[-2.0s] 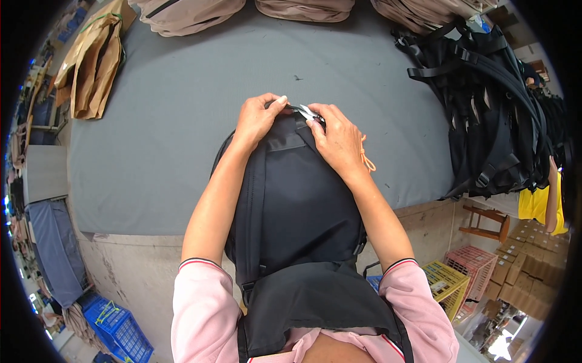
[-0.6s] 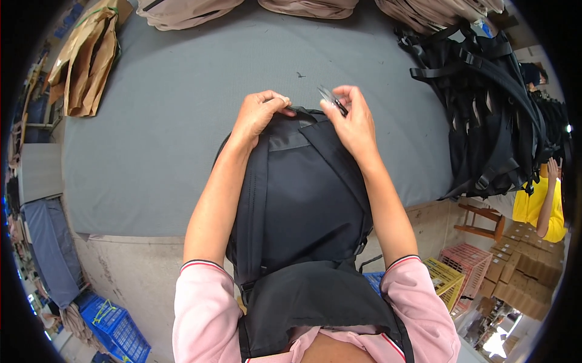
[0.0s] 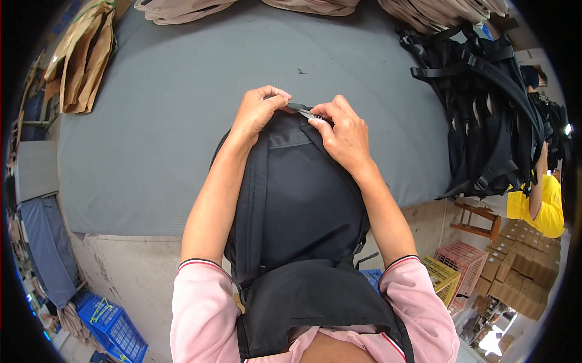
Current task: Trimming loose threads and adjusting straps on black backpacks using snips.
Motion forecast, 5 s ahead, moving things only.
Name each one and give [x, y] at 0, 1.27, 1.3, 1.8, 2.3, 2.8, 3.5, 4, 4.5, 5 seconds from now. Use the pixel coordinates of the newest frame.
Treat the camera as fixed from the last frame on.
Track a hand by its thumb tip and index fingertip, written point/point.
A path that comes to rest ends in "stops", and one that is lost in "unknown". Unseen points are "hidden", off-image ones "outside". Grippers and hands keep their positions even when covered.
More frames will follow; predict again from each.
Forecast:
thread snips with orange cord: [314, 117] [330, 106] [329, 106] [323, 108] [322, 109] [339, 97] [344, 102] [281, 87] [292, 82] [290, 91]
left hand: [285, 100]/[289, 100] [302, 92]/[298, 97] [302, 93]/[298, 97] [305, 94]/[301, 96] [301, 92]/[301, 91] [294, 87]/[298, 83] [246, 83]/[251, 73] [272, 112]/[255, 104] [267, 114]/[267, 108] [268, 113]/[273, 107]
right hand: [314, 120]/[319, 115] [315, 112]/[318, 106] [316, 113]/[320, 106] [322, 113]/[323, 104] [320, 112]/[326, 104] [337, 101]/[340, 94] [330, 108]/[335, 104] [282, 94]/[281, 84] [291, 88]/[290, 81] [287, 99]/[288, 89]

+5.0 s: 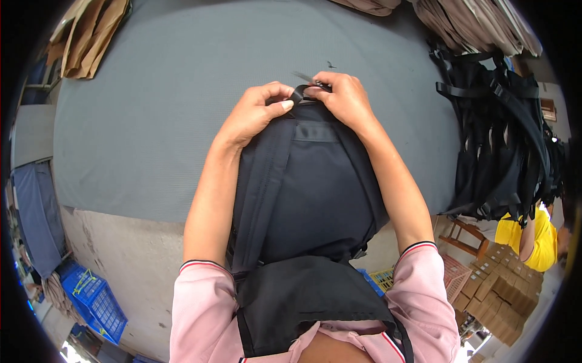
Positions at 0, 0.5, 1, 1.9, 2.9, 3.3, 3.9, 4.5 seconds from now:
black backpack: [305, 183] [306, 185] [305, 184] [303, 182] [308, 188] [316, 195] [313, 185] [316, 183]
thread snips with orange cord: [316, 83] [316, 97] [317, 97] [325, 93] [370, 194] [391, 201] [389, 117] [400, 147]
left hand: [291, 104]/[297, 98] [295, 101]/[297, 96] [295, 109]/[298, 96] [291, 102]/[294, 77] [303, 126]/[314, 119] [317, 137]/[343, 119] [331, 172]/[341, 107] [326, 160]/[345, 105]
right hand: [311, 92]/[313, 81] [321, 102]/[320, 92] [319, 102]/[317, 91] [320, 99]/[322, 86] [356, 196]/[369, 189] [374, 213]/[374, 196] [374, 113]/[375, 109] [386, 142]/[395, 128]

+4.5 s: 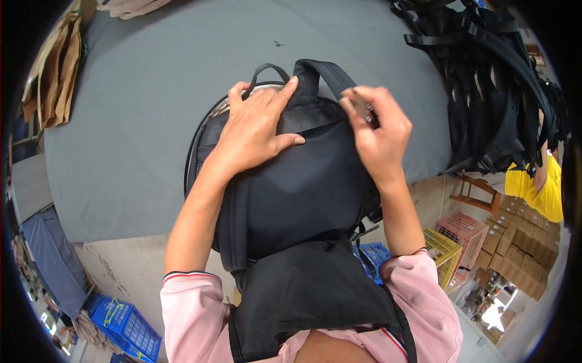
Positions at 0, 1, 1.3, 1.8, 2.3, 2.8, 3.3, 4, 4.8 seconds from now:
thread snips with orange cord: [366, 109] [337, 139] [309, 123] [333, 136] [330, 134] [325, 137] [325, 134] [374, 136] [367, 125]
right hand: [349, 106]/[353, 89] [328, 139]/[332, 127] [311, 129]/[312, 118] [328, 143]/[336, 128] [326, 140]/[331, 131] [328, 143]/[331, 129] [326, 139]/[328, 127] [352, 129]/[362, 109] [350, 122]/[363, 97]

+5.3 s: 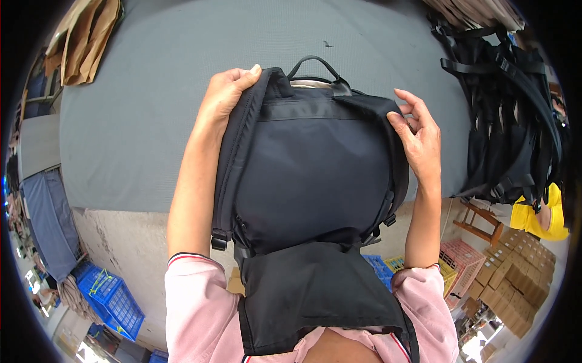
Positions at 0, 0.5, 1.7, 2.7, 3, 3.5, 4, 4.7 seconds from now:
black backpack: [313, 163] [302, 169] [309, 165] [325, 195] [308, 195] [304, 211] [311, 208] [316, 200]
thread snips with orange cord: [406, 125] [392, 153] [375, 161] [429, 215] [372, 205] [324, 195] [373, 230] [356, 245]
left hand: [260, 66]/[259, 81] [252, 86]/[247, 99] [268, 131]/[252, 133] [247, 253]/[246, 204] [273, 159]/[273, 159] [299, 236]/[290, 234] [308, 266]/[299, 258] [322, 264]/[312, 242]
right hand: [387, 114]/[399, 93] [371, 149]/[378, 120] [362, 159]/[366, 128] [396, 219]/[411, 190] [358, 186]/[380, 165] [304, 195]/[306, 161] [347, 235]/[345, 223] [342, 253]/[354, 232]

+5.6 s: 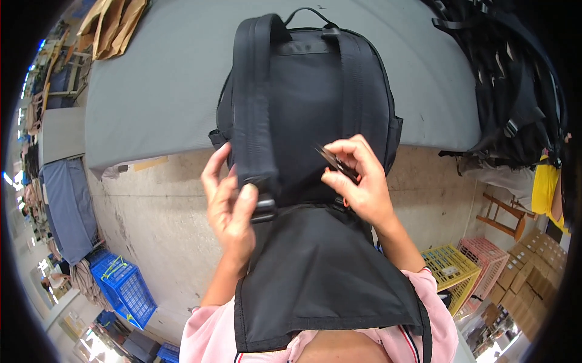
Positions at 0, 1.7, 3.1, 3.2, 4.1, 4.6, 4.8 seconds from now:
black backpack: [307, 113] [302, 116] [301, 117] [300, 119] [281, 127] [286, 128] [287, 128]
thread snips with orange cord: [338, 165] [318, 157] [281, 119] [280, 117] [260, 188] [264, 189] [271, 193]
left hand: [252, 186]/[256, 176] [292, 179]/[287, 159] [257, 196]/[247, 171] [253, 191]/[248, 175] [256, 199]/[255, 192] [262, 206]/[257, 202] [264, 207]/[258, 203]
right hand: [324, 175]/[329, 153] [316, 163]/[318, 150] [274, 122]/[265, 110] [273, 121]/[266, 111] [264, 194]/[257, 180] [266, 196]/[259, 182] [272, 197]/[264, 185]

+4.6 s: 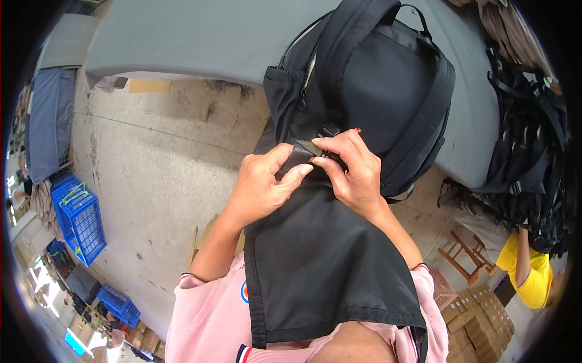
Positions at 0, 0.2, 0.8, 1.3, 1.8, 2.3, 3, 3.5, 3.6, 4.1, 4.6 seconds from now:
thread snips with orange cord: [320, 151] [329, 158] [345, 136] [343, 149] [347, 160] [344, 157] [349, 163] [346, 166] [347, 167] [354, 165] [352, 179]
left hand: [305, 168]/[296, 162] [307, 170]/[298, 163] [287, 134]/[293, 124] [307, 107]/[317, 110] [316, 120]/[323, 110] [328, 132]/[338, 122] [334, 147]/[344, 144] [335, 144]/[344, 140] [335, 145]/[344, 141] [319, 115]/[327, 101] [252, 158]/[251, 145]
right hand: [316, 158]/[321, 141] [326, 162]/[328, 146] [317, 142]/[321, 146] [334, 154]/[348, 138] [343, 169]/[353, 151] [350, 164]/[351, 144] [356, 172]/[358, 151] [347, 177]/[352, 157] [347, 177]/[353, 158] [350, 176]/[355, 162] [340, 179]/[343, 168]

